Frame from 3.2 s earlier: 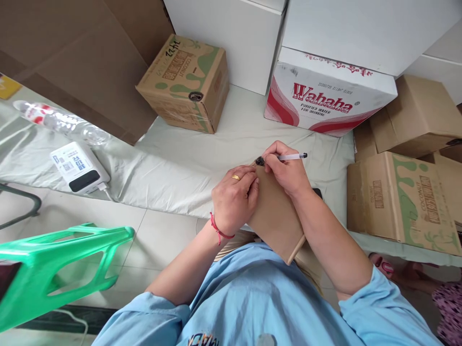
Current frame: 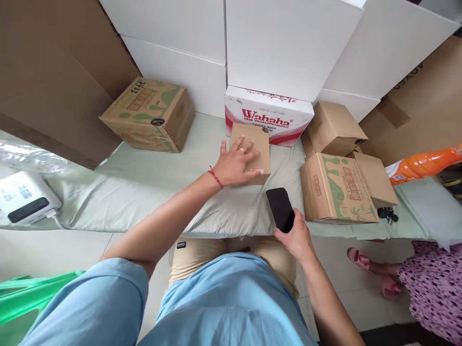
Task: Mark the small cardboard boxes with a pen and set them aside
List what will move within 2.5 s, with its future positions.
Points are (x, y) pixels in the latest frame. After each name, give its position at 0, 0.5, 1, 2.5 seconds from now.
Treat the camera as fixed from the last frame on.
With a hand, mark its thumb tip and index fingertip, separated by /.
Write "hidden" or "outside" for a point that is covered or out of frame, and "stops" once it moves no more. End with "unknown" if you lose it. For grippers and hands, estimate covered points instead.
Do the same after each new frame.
small plain cardboard box: (250, 152) (252, 145) (252, 142) (254, 140)
black smartphone: (281, 210) (290, 203) (287, 158) (295, 194)
left hand: (257, 172)/(260, 152) (246, 173)/(263, 164) (264, 176)/(265, 163) (261, 177)/(275, 156)
right hand: (277, 228)/(290, 208) (280, 219)/(299, 205) (268, 178)/(298, 159) (280, 207)/(303, 196)

